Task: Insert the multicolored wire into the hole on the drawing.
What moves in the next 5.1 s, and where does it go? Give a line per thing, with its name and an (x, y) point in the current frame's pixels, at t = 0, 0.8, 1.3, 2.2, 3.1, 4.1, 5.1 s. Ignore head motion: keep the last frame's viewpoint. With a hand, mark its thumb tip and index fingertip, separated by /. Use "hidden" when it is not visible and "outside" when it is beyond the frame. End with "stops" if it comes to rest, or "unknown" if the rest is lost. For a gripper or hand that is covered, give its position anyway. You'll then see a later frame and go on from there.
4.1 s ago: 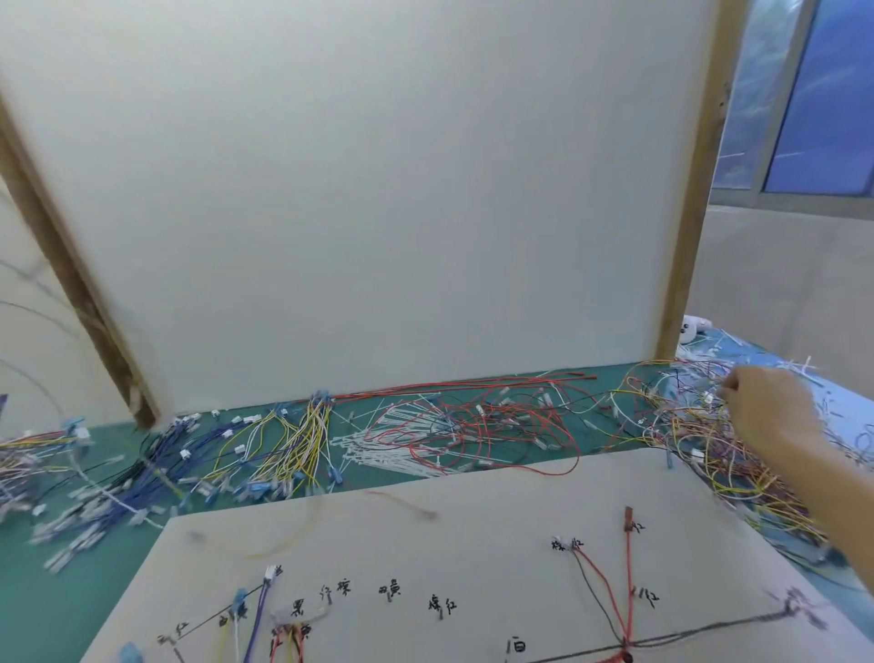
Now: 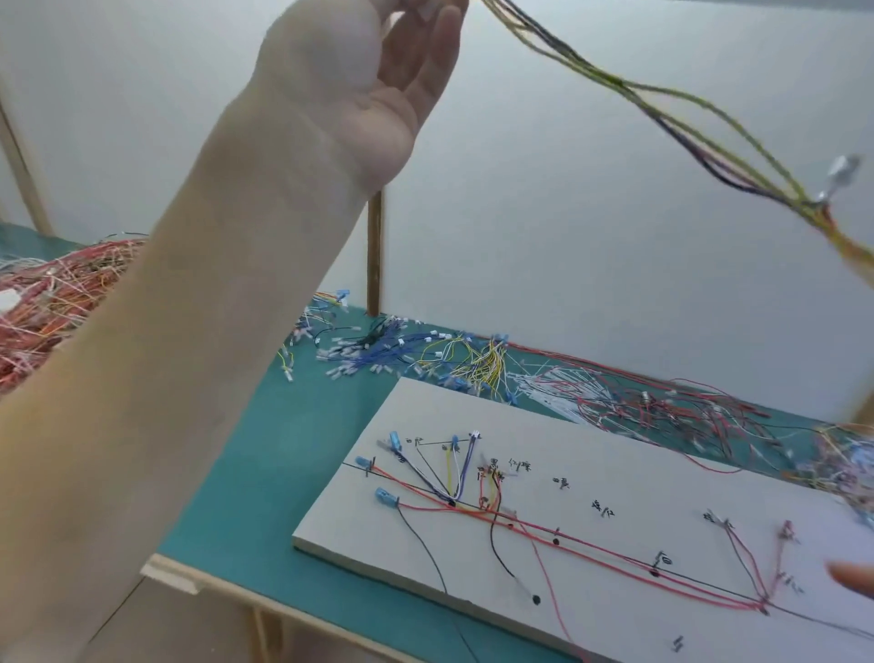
multicolored wire harness with white connector: hidden hidden hidden (476, 549) (466, 488) (510, 548) (513, 562)

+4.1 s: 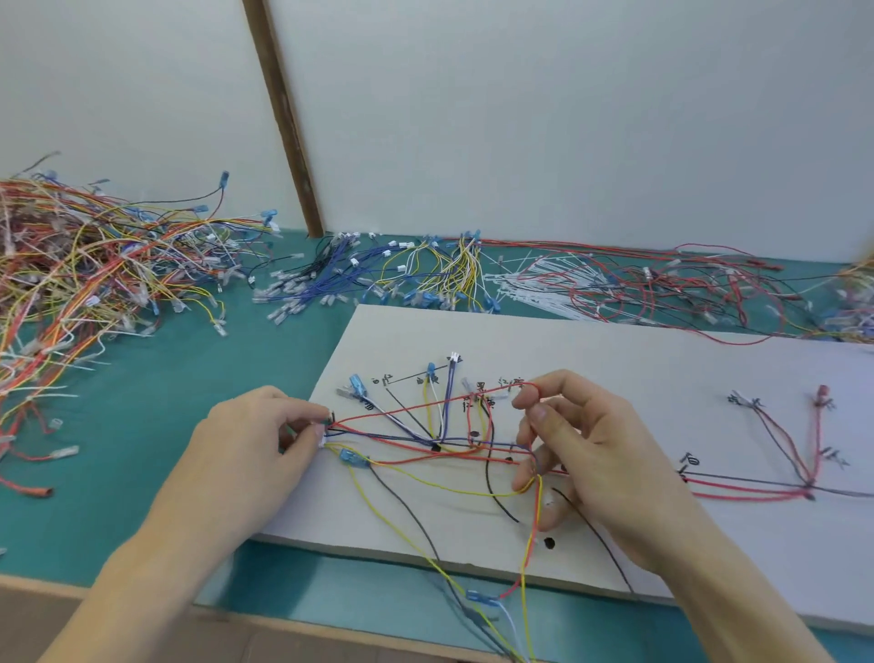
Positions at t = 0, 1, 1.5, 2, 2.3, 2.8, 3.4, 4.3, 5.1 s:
multicolored wire harness with white connector: (512, 489) (517, 511) (507, 497) (468, 480) (483, 473) (478, 486) (447, 483) (476, 453) (398, 468)
left hand: (311, 429)/(330, 415) (505, 486)/(505, 477) (499, 467)/(491, 467) (452, 402)/(440, 415) (459, 415)/(456, 420) (452, 402)/(465, 425) (468, 424)/(464, 445) (482, 493)/(440, 480) (389, 413)/(347, 448)
right hand: (530, 405)/(514, 407) (518, 417)/(507, 405) (507, 438)/(511, 441) (538, 480)/(507, 447) (661, 506)/(600, 476) (498, 479)/(489, 451) (442, 489)/(459, 497) (516, 394)/(514, 419) (662, 311)/(539, 400)

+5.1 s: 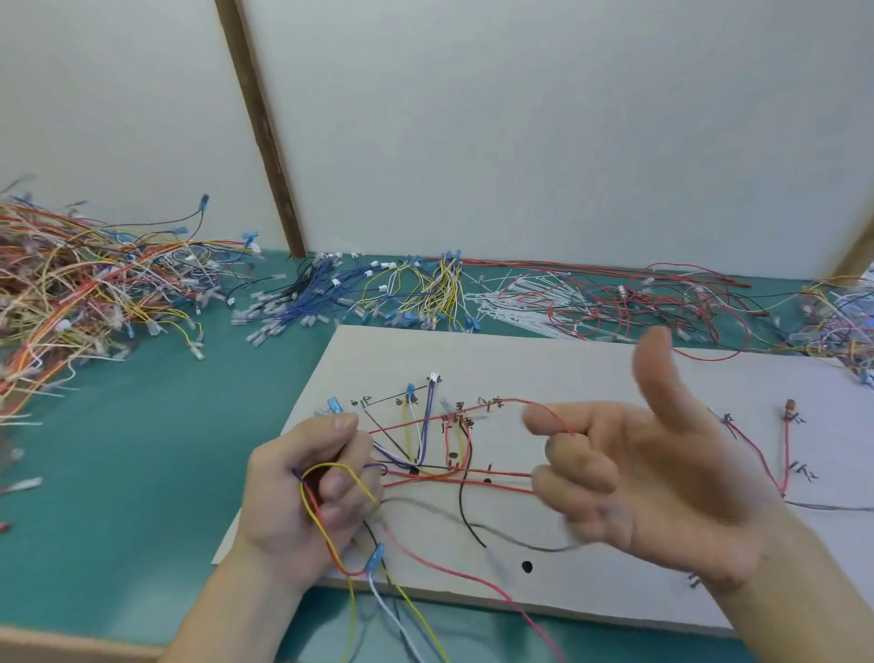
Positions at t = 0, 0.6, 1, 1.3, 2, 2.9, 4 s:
multicolored wire harness with white connector: (369, 495) (373, 484) (381, 500) (391, 502) (406, 471) (419, 468) (420, 585)
left hand: (360, 439)/(319, 475) (354, 428)/(308, 456) (381, 440)/(362, 442) (387, 441)/(368, 440) (390, 447)/(373, 436) (427, 485)/(422, 474) (407, 623)/(394, 662)
right hand: (624, 334)/(509, 422) (561, 395)/(516, 362) (459, 488)/(453, 386) (409, 509)/(392, 522) (448, 414)/(439, 423) (446, 401)/(442, 412) (642, 258)/(555, 315)

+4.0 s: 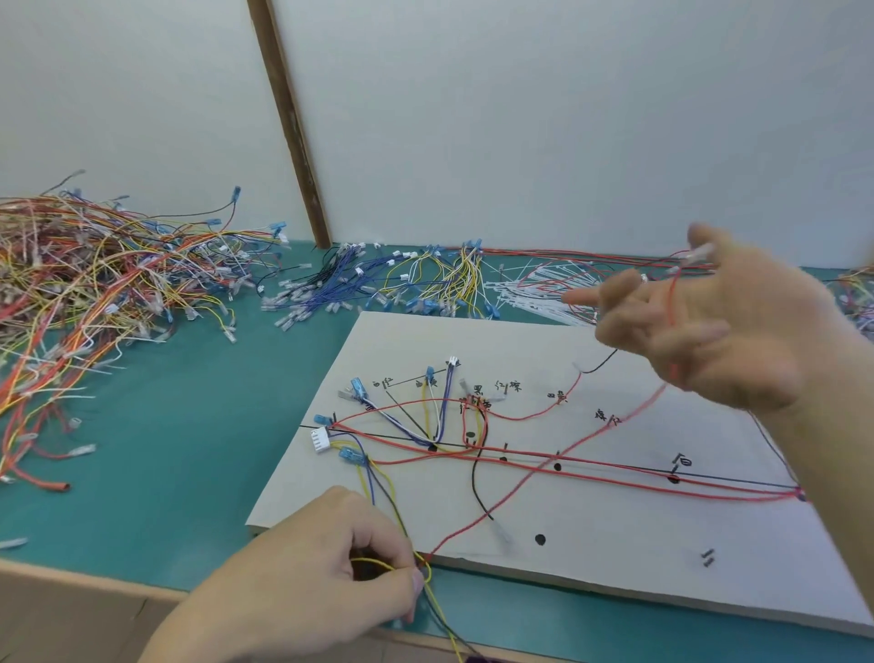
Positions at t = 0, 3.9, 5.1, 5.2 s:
multicolored wire harness with white connector: (437, 547) (423, 473) (430, 437) (433, 441)
left hand: (424, 580)/(412, 616) (326, 438)/(328, 431) (340, 421)/(335, 418) (366, 409)/(362, 407)
right hand: (661, 240)/(571, 298) (599, 517)/(604, 498) (665, 470)/(648, 441) (665, 471)/(645, 450)

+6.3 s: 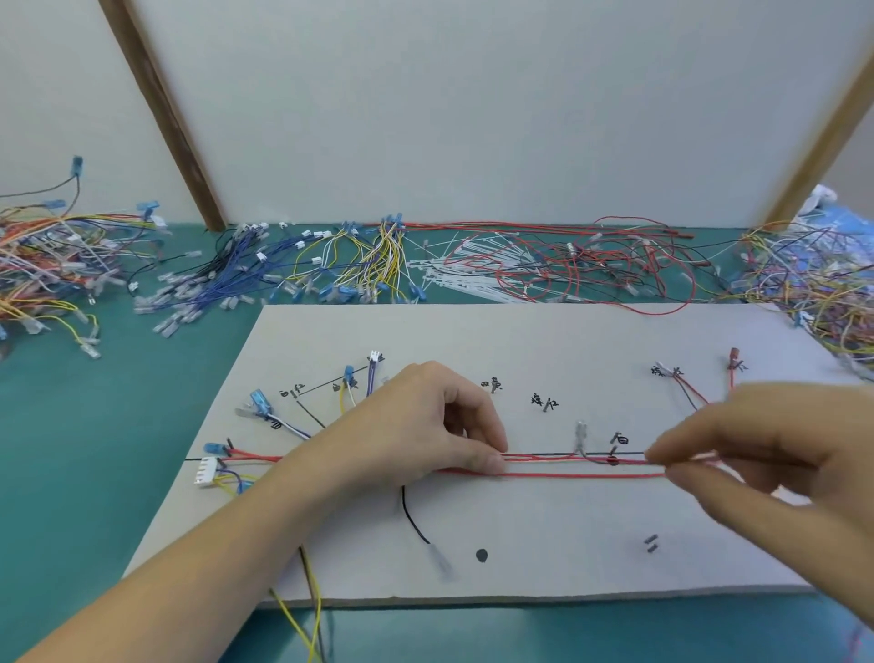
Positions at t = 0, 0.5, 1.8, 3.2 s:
multicolored wire harness with white connector: (516, 457) (516, 454) (511, 442) (470, 453)
left hand: (502, 463)/(500, 451) (492, 444)/(508, 444) (492, 451)/(540, 432) (465, 459)/(487, 453)
right hand: (680, 485)/(645, 452) (661, 456)/(643, 453) (528, 371)/(543, 393) (478, 447)/(510, 449)

